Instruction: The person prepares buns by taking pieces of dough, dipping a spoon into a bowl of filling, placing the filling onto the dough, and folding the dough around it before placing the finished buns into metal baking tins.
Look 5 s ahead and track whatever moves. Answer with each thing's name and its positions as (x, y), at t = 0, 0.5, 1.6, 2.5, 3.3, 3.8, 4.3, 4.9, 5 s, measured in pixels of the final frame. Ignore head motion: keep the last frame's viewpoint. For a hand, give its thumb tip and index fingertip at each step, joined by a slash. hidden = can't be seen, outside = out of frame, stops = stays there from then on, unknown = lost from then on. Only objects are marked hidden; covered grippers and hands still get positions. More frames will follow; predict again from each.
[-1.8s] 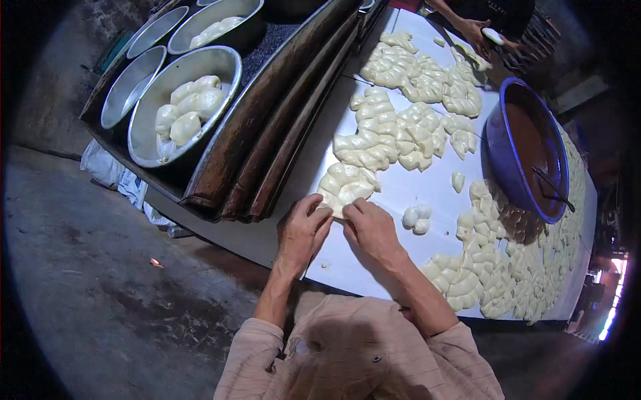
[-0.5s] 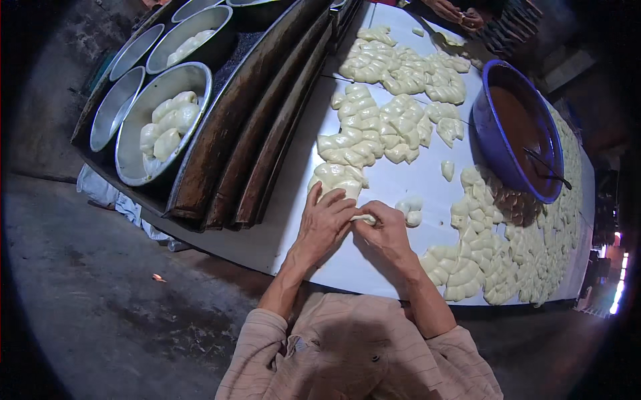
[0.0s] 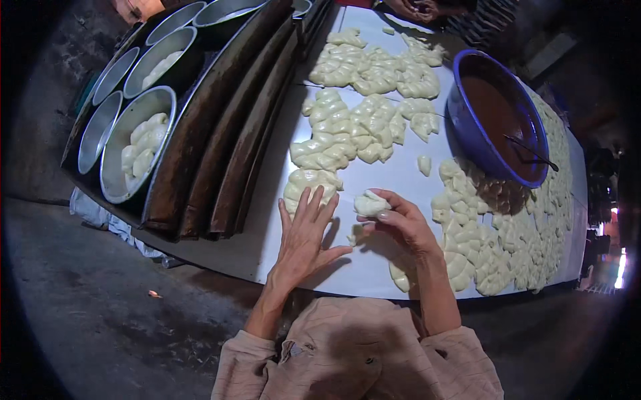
pale dough piece shaped into a bun: (371, 204) (398, 203) (493, 143) (396, 179) (399, 198) (386, 185) stops
left hand: (347, 240)/(335, 194) (393, 216)/(368, 180) (429, 203)/(426, 191) (396, 182)/(389, 171) (395, 193)/(401, 185) (358, 174)/(355, 167) (300, 205)/(295, 199) (300, 228)/(292, 211) (301, 231)/(293, 216)
right hand: (382, 214)/(368, 193) (399, 208)/(398, 193) (495, 137)/(492, 141) (402, 188)/(401, 176) (403, 186)/(407, 179) (393, 184)/(388, 176) (355, 188)/(358, 185) (311, 230)/(312, 215) (314, 227)/(315, 216)

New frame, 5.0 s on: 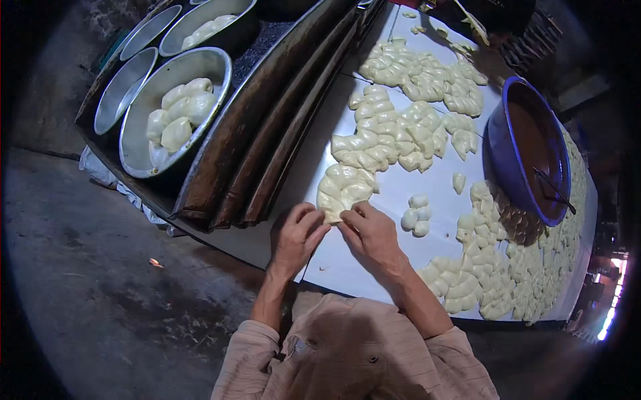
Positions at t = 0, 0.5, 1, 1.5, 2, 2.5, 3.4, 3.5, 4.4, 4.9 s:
pale dough piece shaped into a bun: (333, 216) (331, 224) (341, 223) (383, 239) (369, 220) (363, 219) (373, 233) (372, 234) (373, 285) (389, 244)
left hand: (328, 227)/(323, 211) (331, 241)/(331, 230) (333, 219)/(336, 207) (331, 220)/(334, 204) (359, 223)/(364, 205) (352, 225)/(355, 213) (371, 245)/(367, 225) (368, 244)/(363, 226) (321, 240)/(321, 236) (239, 268)/(238, 264)
right hand: (343, 226)/(346, 216) (335, 234)/(333, 215) (347, 230)/(345, 215) (374, 249)/(378, 237) (368, 224)/(371, 212) (359, 225)/(363, 211) (377, 233)/(368, 228) (373, 234)/(367, 231) (372, 284)/(365, 273) (388, 247)/(386, 234)

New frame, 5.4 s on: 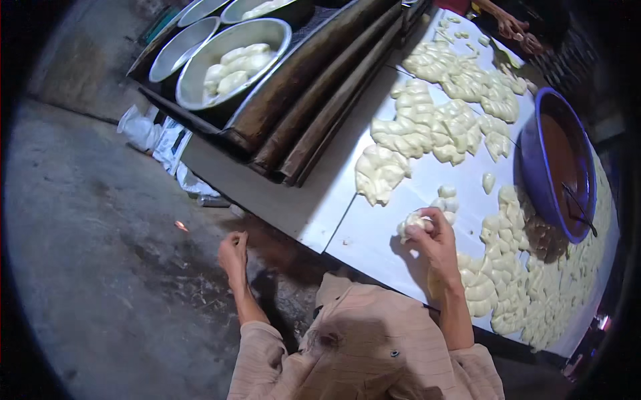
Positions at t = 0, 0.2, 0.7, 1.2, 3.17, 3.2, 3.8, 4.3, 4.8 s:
pale dough piece shaped into a bun: (415, 226) (404, 231) (388, 234) (385, 235) (402, 226) (402, 227) (458, 211) (542, 194) (538, 190)
left hand: (243, 233)/(240, 236) (239, 235)/(237, 233) (383, 240)/(382, 226) (375, 238)/(375, 227) (296, 240)/(291, 226) (323, 245)/(317, 228) (457, 211)/(446, 175) (488, 241)/(479, 195) (456, 225)/(457, 213)
right hand: (409, 226)/(410, 212) (404, 226)/(398, 223) (387, 240)/(385, 223) (385, 242)/(381, 229) (406, 227)/(408, 216) (404, 227)/(406, 216) (458, 222)/(463, 213) (550, 194)/(549, 191) (538, 187)/(537, 185)

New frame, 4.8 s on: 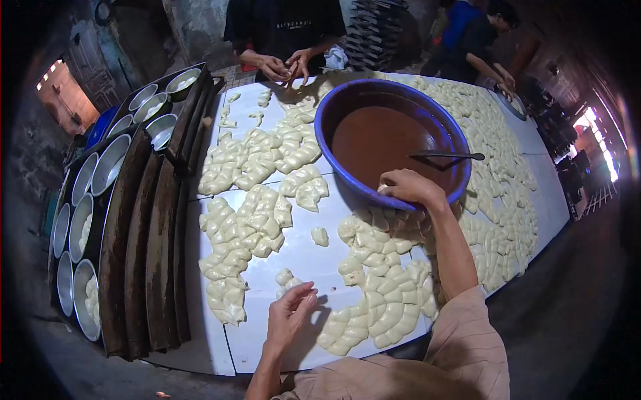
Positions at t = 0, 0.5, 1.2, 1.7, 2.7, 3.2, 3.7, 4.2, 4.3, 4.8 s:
pale dough piece shaped into a bun: (386, 190) (350, 238) (302, 251) (287, 273) (286, 290) (282, 292) (288, 289) (294, 296) (292, 296) (316, 273)
left hand: (313, 295)/(312, 282) (333, 243)/(349, 238) (297, 255)/(294, 245) (283, 255)/(288, 252) (278, 278)/(282, 277) (283, 287)/(282, 281) (281, 275)/(286, 283) (289, 281)/(292, 282) (290, 280)/(291, 281) (252, 272)/(258, 265)
right hand: (383, 188)/(384, 185) (350, 213)/(348, 214) (306, 257)/(304, 250) (300, 285)/(294, 264) (291, 286)/(292, 281) (297, 284)/(292, 282) (299, 305)/(296, 288) (300, 300)/(300, 288) (298, 300)/(299, 289) (322, 273)/(324, 267)

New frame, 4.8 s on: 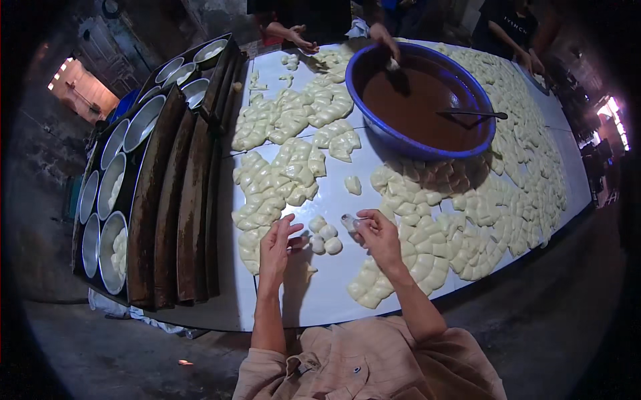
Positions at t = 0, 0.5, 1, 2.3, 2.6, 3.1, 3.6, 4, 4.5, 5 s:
pale dough piece shaped into a bun: (350, 222) (332, 220) hidden (334, 219) stops
pale dough piece shaped into a bun: hidden hidden hidden hidden hidden (270, 235) (270, 238) (283, 250) (293, 257) (306, 262)
left hand: (285, 219)/(291, 215) (268, 215)/(290, 210) (273, 209)/(306, 174) (408, 213)/(401, 167) (285, 258)/(274, 248) (253, 248)/(238, 236) (254, 250)/(251, 237) (262, 244)/(264, 234) (275, 241)/(274, 234) (269, 248)/(263, 227)
right hand: (356, 221)/(357, 216) (340, 222)/(340, 214) (358, 189)/(321, 216) (422, 215)/(431, 203) (325, 240)/(330, 236) (272, 239)/(285, 222) (267, 244)/(284, 241) (284, 247)/(288, 241) (286, 258)/(294, 254) (299, 270)/(303, 254)

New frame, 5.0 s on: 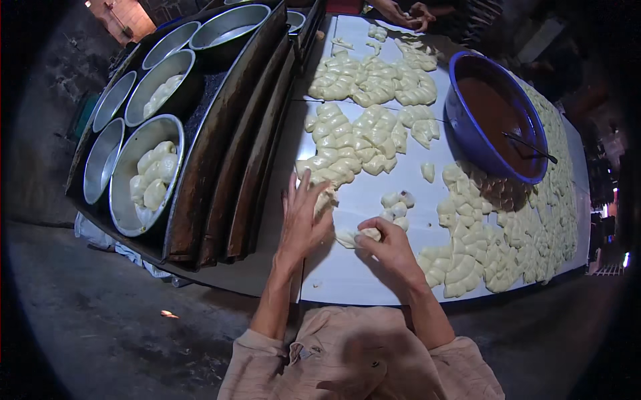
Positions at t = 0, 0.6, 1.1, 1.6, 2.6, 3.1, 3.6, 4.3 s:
pale dough piece shaped into a bun: (365, 236) (356, 227) (367, 228) (385, 219) (473, 200) (489, 155) (489, 167) (422, 189)
left hand: (330, 212)/(330, 188) (345, 234)/(342, 222) (338, 228)/(336, 215) (356, 241)/(341, 201) (467, 233)/(456, 192) (442, 226)/(436, 210) (468, 190)/(466, 186) (423, 188)/(417, 179)
right hand: (359, 243)/(363, 227) (354, 233)/(355, 216) (357, 234)/(356, 225) (390, 225)/(379, 204) (491, 184)/(485, 176) (488, 154)/(484, 153) (496, 148)/(491, 150) (428, 199)/(428, 189)

